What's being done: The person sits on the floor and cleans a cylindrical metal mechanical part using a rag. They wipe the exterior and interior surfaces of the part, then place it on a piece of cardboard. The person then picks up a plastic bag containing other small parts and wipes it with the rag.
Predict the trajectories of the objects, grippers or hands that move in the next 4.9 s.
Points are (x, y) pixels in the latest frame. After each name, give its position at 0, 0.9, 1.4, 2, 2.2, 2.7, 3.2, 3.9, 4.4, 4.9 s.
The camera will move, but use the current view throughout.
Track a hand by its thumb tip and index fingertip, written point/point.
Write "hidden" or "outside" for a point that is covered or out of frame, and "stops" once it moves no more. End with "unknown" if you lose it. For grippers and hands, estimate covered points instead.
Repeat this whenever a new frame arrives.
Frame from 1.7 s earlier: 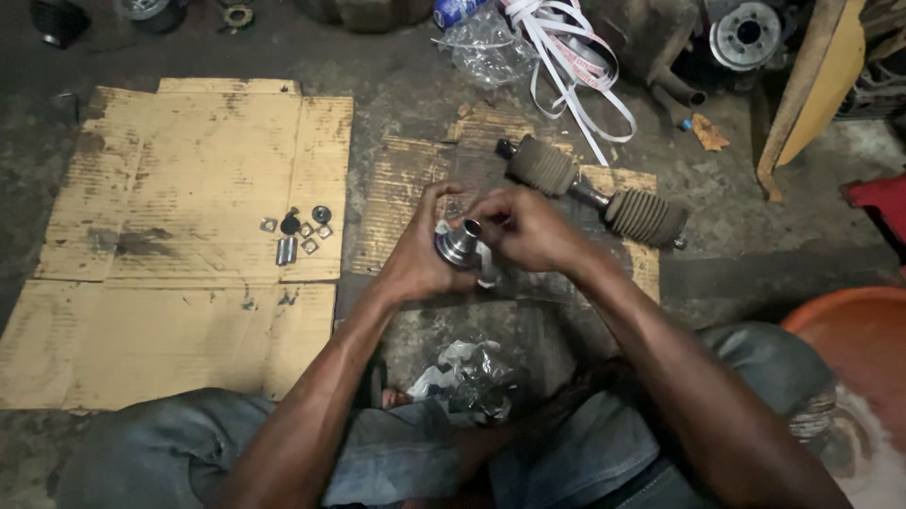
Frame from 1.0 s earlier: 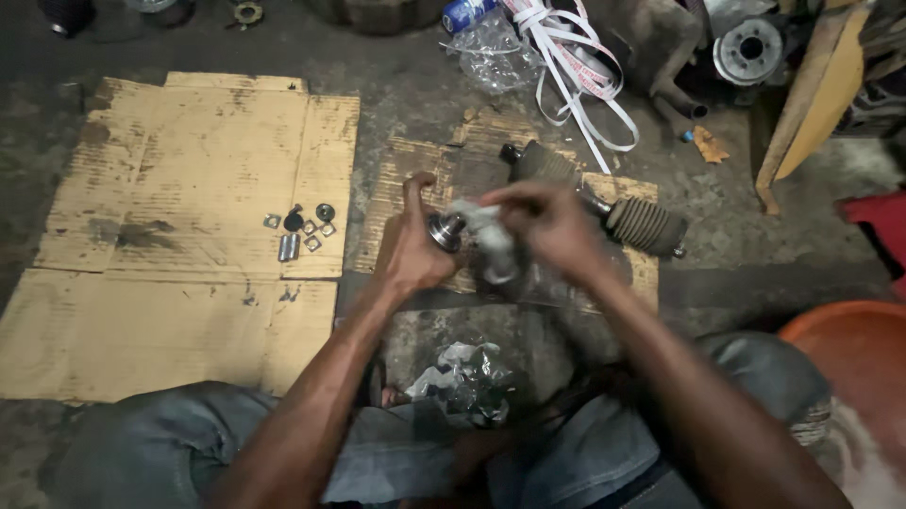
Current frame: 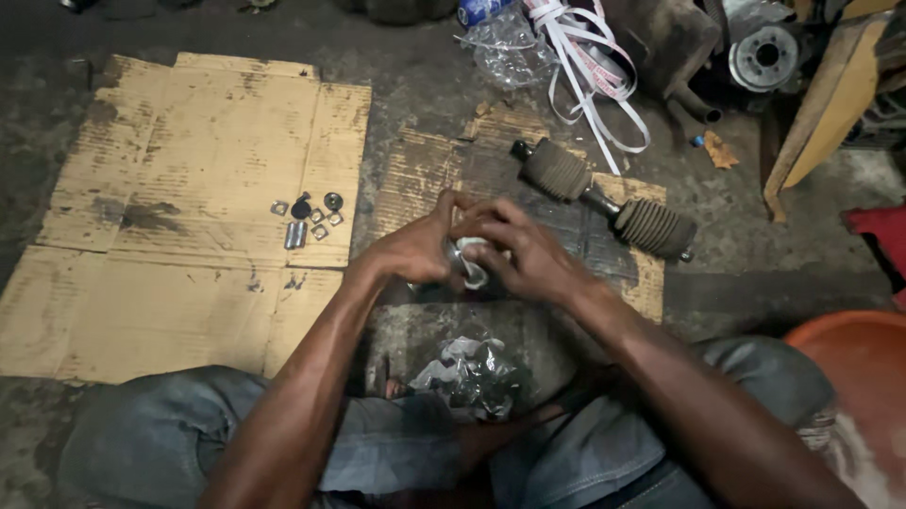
cylindrical steel joint housing with stub shaft: (452, 256) (460, 247) (465, 242) (447, 248) (441, 252) (409, 225) (408, 222) (443, 228) (438, 226) (428, 221)
grey cloth rag: (471, 263) (485, 267) (481, 230) (463, 228) (488, 247) (566, 256) (557, 257) (570, 234) stops
left hand: (459, 293)/(465, 204) (452, 259)/(479, 186) (462, 255)/(474, 182) (471, 257)/(458, 188) (455, 259)/(447, 201) (404, 194)/(415, 192) (390, 185)/(402, 195) (438, 201)/(446, 207) (438, 198)/(446, 209) (417, 192)/(429, 204)
right hand: (471, 255)/(458, 237) (486, 218)/(484, 238) (477, 204)/(473, 192) (476, 243)/(461, 232) (494, 243)/(470, 240) (592, 209)/(579, 195) (565, 245)/(555, 205) (473, 275)/(447, 235) stops

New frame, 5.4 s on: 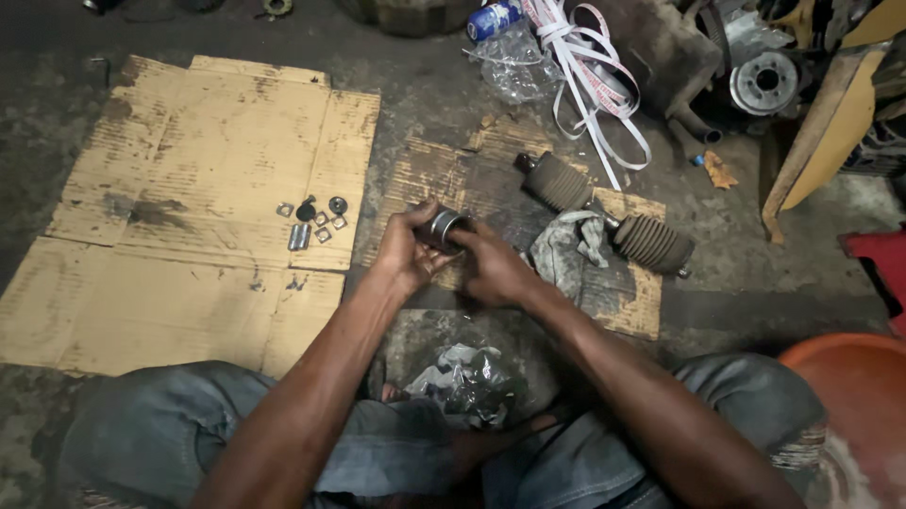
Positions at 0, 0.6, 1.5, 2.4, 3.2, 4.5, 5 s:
cylindrical steel joint housing with stub shaft: (443, 228) (425, 221) (437, 225) (432, 227) (442, 229) (428, 218) (440, 225)
left hand: (430, 203)/(440, 211) (404, 198)/(418, 201) (428, 204)/(434, 205) (420, 205)/(433, 204) (430, 209)/(441, 211) (408, 206)/(418, 203) (424, 215)/(434, 216)
right hand: (474, 285)/(454, 233) (483, 268)/(446, 226) (456, 283)/(448, 220) (476, 275)/(445, 234) (470, 279)/(450, 231) (474, 270)/(445, 226) (468, 281)/(453, 228)

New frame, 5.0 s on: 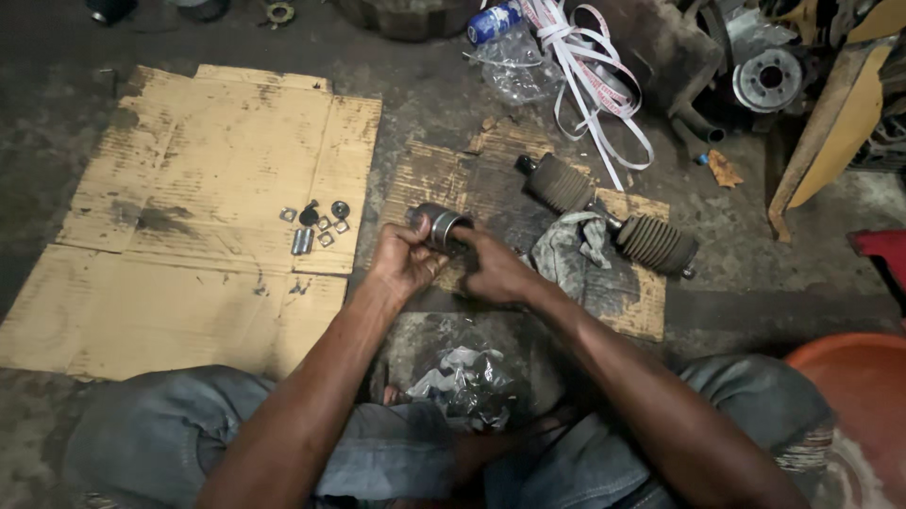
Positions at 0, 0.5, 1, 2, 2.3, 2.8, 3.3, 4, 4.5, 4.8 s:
cylindrical steel joint housing with stub shaft: (442, 228) (431, 220) (417, 221) (441, 230) (427, 222) (438, 232) (416, 219) (436, 228) stops
left hand: (426, 218)/(435, 219) (412, 215)/(418, 211) (391, 195)/(412, 199) (424, 215)/(429, 211) (403, 206)/(417, 207) (426, 211)/(436, 216) (390, 201)/(413, 198) (415, 204)/(427, 205) (409, 203)/(434, 208) (406, 204)/(424, 203)

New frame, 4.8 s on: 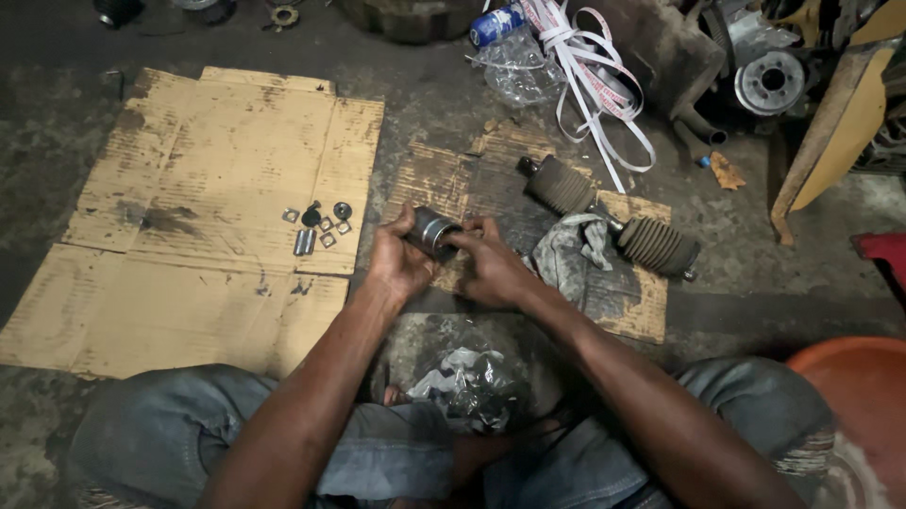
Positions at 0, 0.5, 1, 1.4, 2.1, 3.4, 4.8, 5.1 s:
left hand: (407, 205)/(425, 204) (400, 212)/(422, 208) (414, 209)/(439, 217) (414, 210)/(433, 212) (389, 201)/(415, 200) (415, 214)/(428, 210) (420, 214)/(442, 219) (406, 210)/(437, 220)

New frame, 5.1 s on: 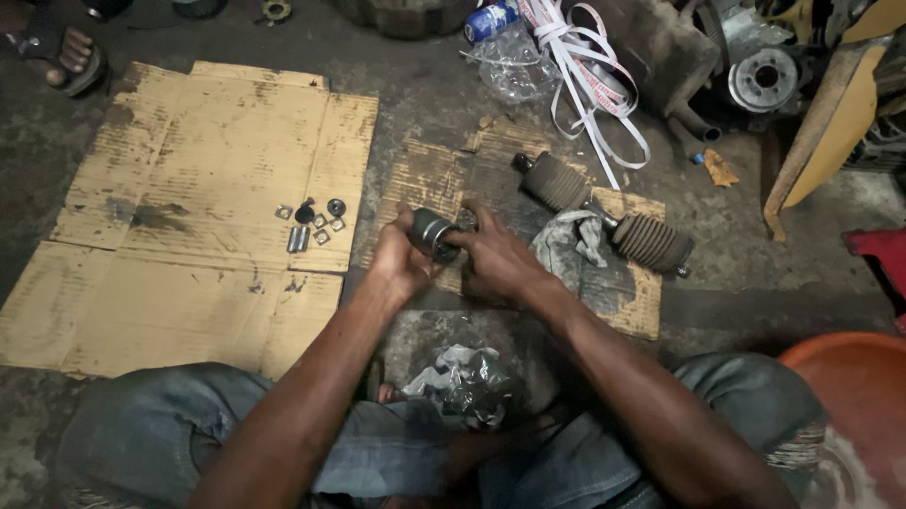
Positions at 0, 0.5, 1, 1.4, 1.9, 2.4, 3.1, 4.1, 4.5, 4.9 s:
cylindrical steel joint housing with stub shaft: (432, 233) (420, 228) (434, 220) (441, 216) (431, 217) (437, 219) (435, 221) (438, 223) (434, 218) (429, 215)
left hand: (402, 207)/(433, 217) (391, 207)/(412, 203) (404, 221)/(419, 215) (409, 204)/(433, 210) (402, 203)/(424, 210) (413, 209)/(433, 212) (411, 207)/(425, 208) (415, 212)/(428, 212) (406, 205)/(424, 210) (401, 209)/(417, 207)
right hand: (475, 278)/(443, 238) (475, 267)/(458, 234) (460, 267)/(454, 219) (467, 268)/(458, 223) (480, 260)/(464, 217) (481, 267)/(458, 217) (483, 270)/(458, 220) (471, 269)/(450, 233) (469, 269)/(442, 231) (462, 274)/(446, 234)

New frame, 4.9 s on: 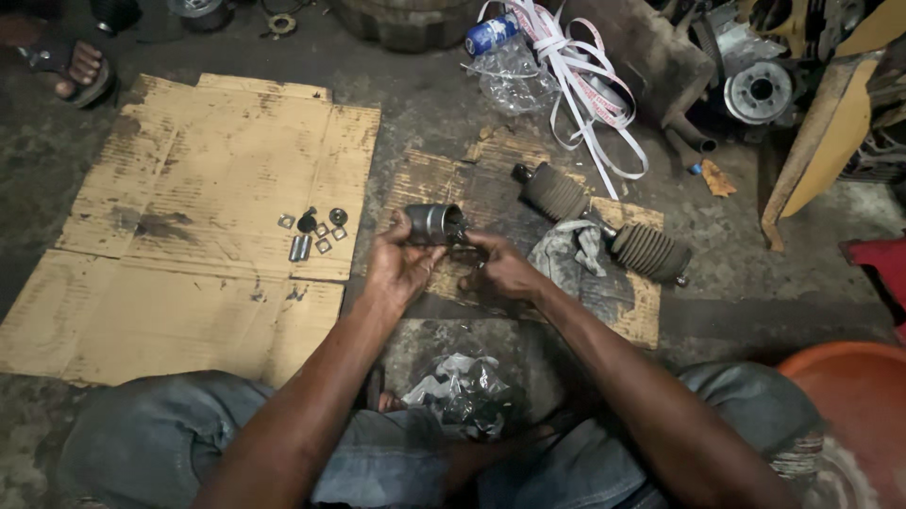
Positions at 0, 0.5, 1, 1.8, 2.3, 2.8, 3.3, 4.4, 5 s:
cylindrical steel joint housing with stub shaft: (430, 223) (404, 216) (419, 225) (441, 238) (441, 236) (444, 239) (433, 230) (435, 233) (408, 226)
left hand: (404, 217)/(419, 215) (373, 201)/(400, 195) (392, 201)/(412, 203) (427, 228)/(438, 225) (423, 224)/(434, 227) (426, 226)/(436, 226) (412, 216)/(423, 218) (414, 222)/(425, 221) (380, 198)/(401, 204)
right hand: (463, 282)/(447, 243) (468, 275)/(451, 245) (490, 275)/(460, 241) (480, 279)/(454, 242) (469, 281)/(454, 243) (478, 282)/(455, 244) stops

